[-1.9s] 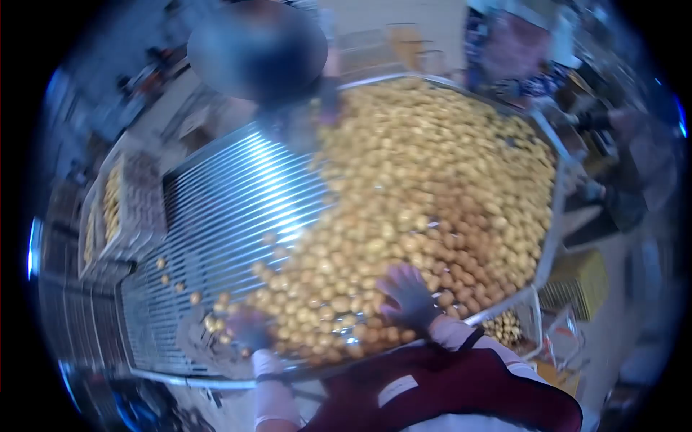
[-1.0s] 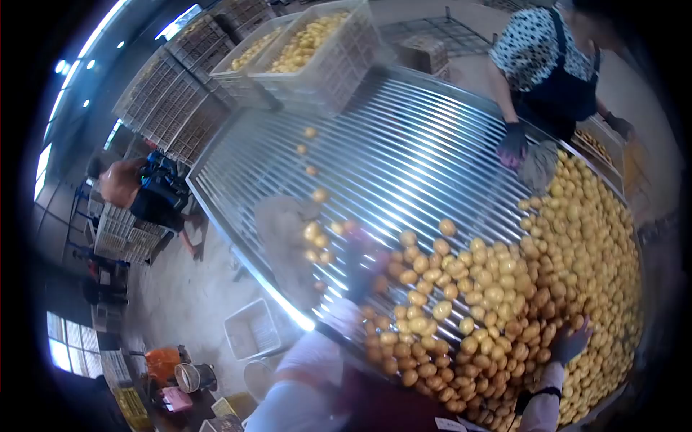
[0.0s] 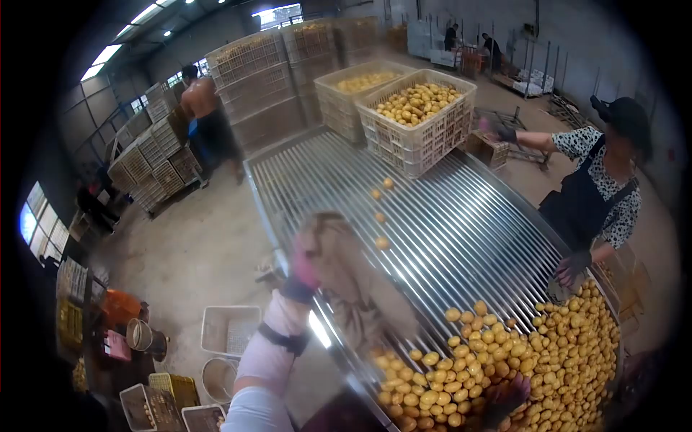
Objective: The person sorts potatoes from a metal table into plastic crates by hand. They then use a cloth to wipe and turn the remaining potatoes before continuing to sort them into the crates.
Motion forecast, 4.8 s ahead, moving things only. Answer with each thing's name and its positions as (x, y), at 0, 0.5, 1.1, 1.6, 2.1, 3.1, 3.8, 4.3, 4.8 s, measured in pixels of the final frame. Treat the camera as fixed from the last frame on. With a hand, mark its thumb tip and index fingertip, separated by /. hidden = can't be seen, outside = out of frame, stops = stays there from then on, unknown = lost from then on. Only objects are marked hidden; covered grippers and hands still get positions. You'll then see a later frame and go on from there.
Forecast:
grey-brown wiping cloth: (351, 279) (331, 233) (406, 225) (401, 261) (393, 304) (368, 289) (399, 304) stops
white slotted plastic crate: (416, 121) (416, 121) (416, 121) (416, 121) (416, 121) (497, 210) (477, 219) (539, 286) (582, 303)
left hand: (329, 241)/(336, 223) (343, 216)/(342, 209) (427, 238)/(432, 232) (385, 237)/(390, 226) (391, 307)/(398, 311) (359, 262)/(366, 248) (394, 242)/(397, 222) (553, 382)/(583, 339) (503, 414)/(521, 401)
right hand: (499, 387)/(522, 378) (479, 379)/(500, 367) (473, 367)/(497, 358) (475, 370)/(500, 357) (478, 366)/(501, 357) (427, 232)/(430, 233) (428, 327)/(444, 314) (502, 377)/(495, 364) (547, 398)/(544, 395)

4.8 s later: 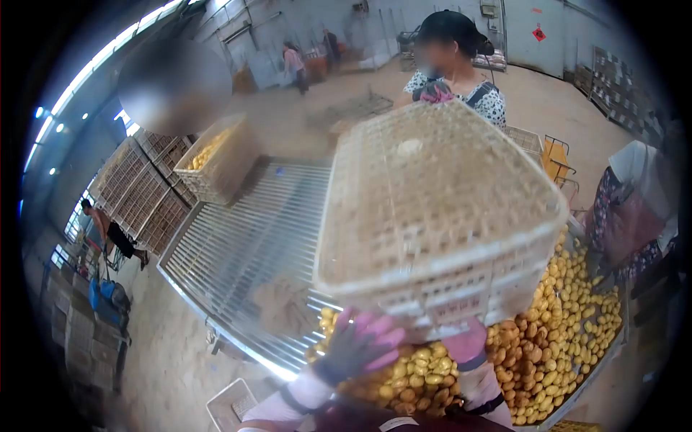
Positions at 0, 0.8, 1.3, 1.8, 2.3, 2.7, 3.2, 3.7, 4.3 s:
grey-brown wiping cloth: (285, 305) (285, 305) (285, 305) (283, 301) (328, 334) (374, 347) (355, 387) (381, 356) (399, 339)
white slotted plastic crate: (438, 216) (342, 139) stops
left hand: (397, 349)/(397, 331) (394, 357)/(379, 331) (374, 344)/(367, 322) (275, 307)/(268, 304) (319, 303)/(333, 300) (267, 290)/(274, 293) (176, 297)/(182, 307) (265, 261)/(264, 250) (364, 310)/(364, 290)
right hand: (469, 310)/(463, 310) (485, 370)/(501, 357) (502, 343)/(514, 330) (499, 345)/(511, 333) (408, 359)/(416, 337) (438, 363)/(442, 350) (564, 378)/(598, 375) (545, 338)/(554, 333) (463, 336)/(471, 318)

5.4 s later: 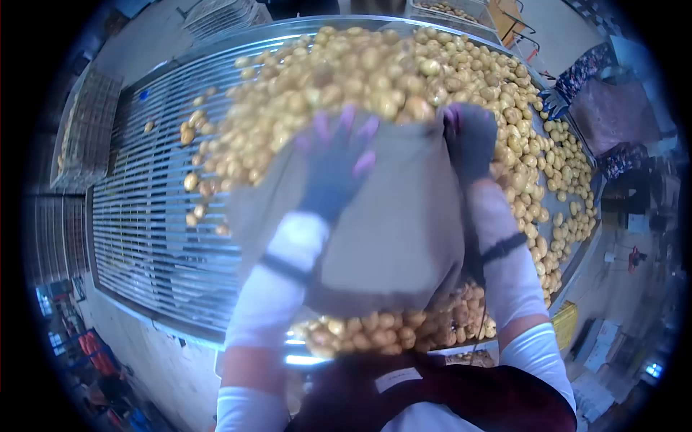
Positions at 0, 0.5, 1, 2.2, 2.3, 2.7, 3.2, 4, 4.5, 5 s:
grey-brown wiping cloth: (373, 216) (338, 268) (299, 247) (252, 223) (249, 229) (259, 254) (349, 337) (304, 231) (284, 206) (290, 246)
left hand: (368, 160)/(367, 125) (299, 266)/(296, 241) (274, 248)/(274, 221) (259, 242)/(250, 218) (260, 275)/(245, 251) (249, 292)/(245, 285) (268, 378)/(267, 369) (314, 273)/(296, 244) (273, 223)/(263, 198) (288, 280)/(287, 257)
right hand: (447, 117)/(454, 114) (366, 256)/(366, 228) (306, 248)/(302, 214) (273, 222)/(263, 189) (306, 241)/(294, 215) (393, 228)/(386, 213) (550, 339)/(536, 336) (333, 260)/(318, 225) (298, 254)/(301, 229) (310, 288)/(307, 262)

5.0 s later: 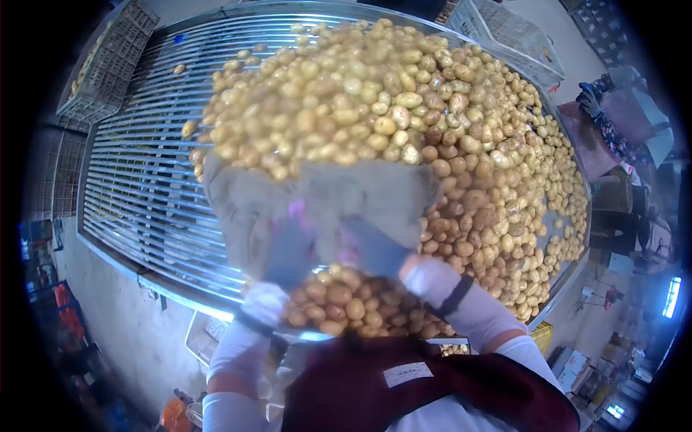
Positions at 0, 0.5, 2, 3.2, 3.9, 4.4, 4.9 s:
grey-brown wiping cloth: (322, 211) (320, 190) (347, 196) (513, 250) (459, 223) (448, 235) (449, 231)
left hand: (309, 247)/(314, 223) (304, 209)/(299, 191) (285, 251)/(288, 223) (413, 359)/(418, 327) (442, 240)/(446, 205) (441, 240)/(441, 208) (448, 237)/(450, 209)
right hand: (340, 254)/(338, 230) (348, 264)/(347, 246) (487, 330)/(506, 325) (623, 262)/(631, 251) (531, 204)/(544, 197) (513, 188)/(524, 176) (492, 191)/(501, 177)

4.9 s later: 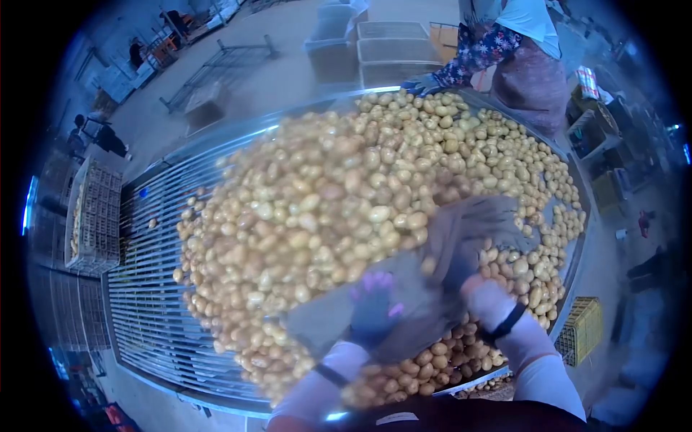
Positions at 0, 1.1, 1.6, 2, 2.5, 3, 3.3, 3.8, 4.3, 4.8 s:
grey-brown wiping cloth: (416, 289) (399, 287) (403, 310) (394, 318) (399, 310) stops
left hand: (400, 305)/(391, 280) (389, 319)/(382, 295) (340, 370)/(326, 344) (325, 364)/(299, 342) stops
right hand: (437, 236)/(442, 216) (362, 218)/(366, 208) (403, 302)/(395, 283) (400, 236)/(392, 220) (345, 273)/(332, 260) (346, 214)/(340, 205) (483, 293)/(484, 275) (509, 391)/(528, 382) (394, 224)/(392, 217) (411, 192)/(407, 176)

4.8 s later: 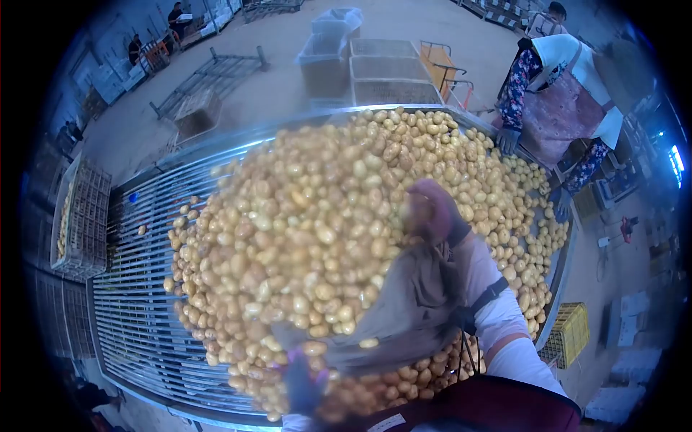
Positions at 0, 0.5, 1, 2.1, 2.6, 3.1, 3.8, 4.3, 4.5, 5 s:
grey-brown wiping cloth: (402, 308) (402, 308) (406, 305) (363, 271) (348, 277) (331, 284) stops
left hand: (327, 374)/(301, 353) (326, 373)/(302, 353) (351, 377)/(334, 356) (288, 375)/(264, 352) (324, 362)/(312, 343) (327, 366)/(315, 349) (328, 369)/(314, 351) outside outside outside
right hand: (411, 205)/(407, 190) (412, 239)/(412, 222) (516, 383)/(531, 369) (555, 339)/(547, 332) (515, 359)/(515, 346) (435, 298)/(430, 279) (435, 340)/(441, 328) (417, 328)/(423, 312) (417, 334)/(421, 315) (494, 384)/(497, 384)

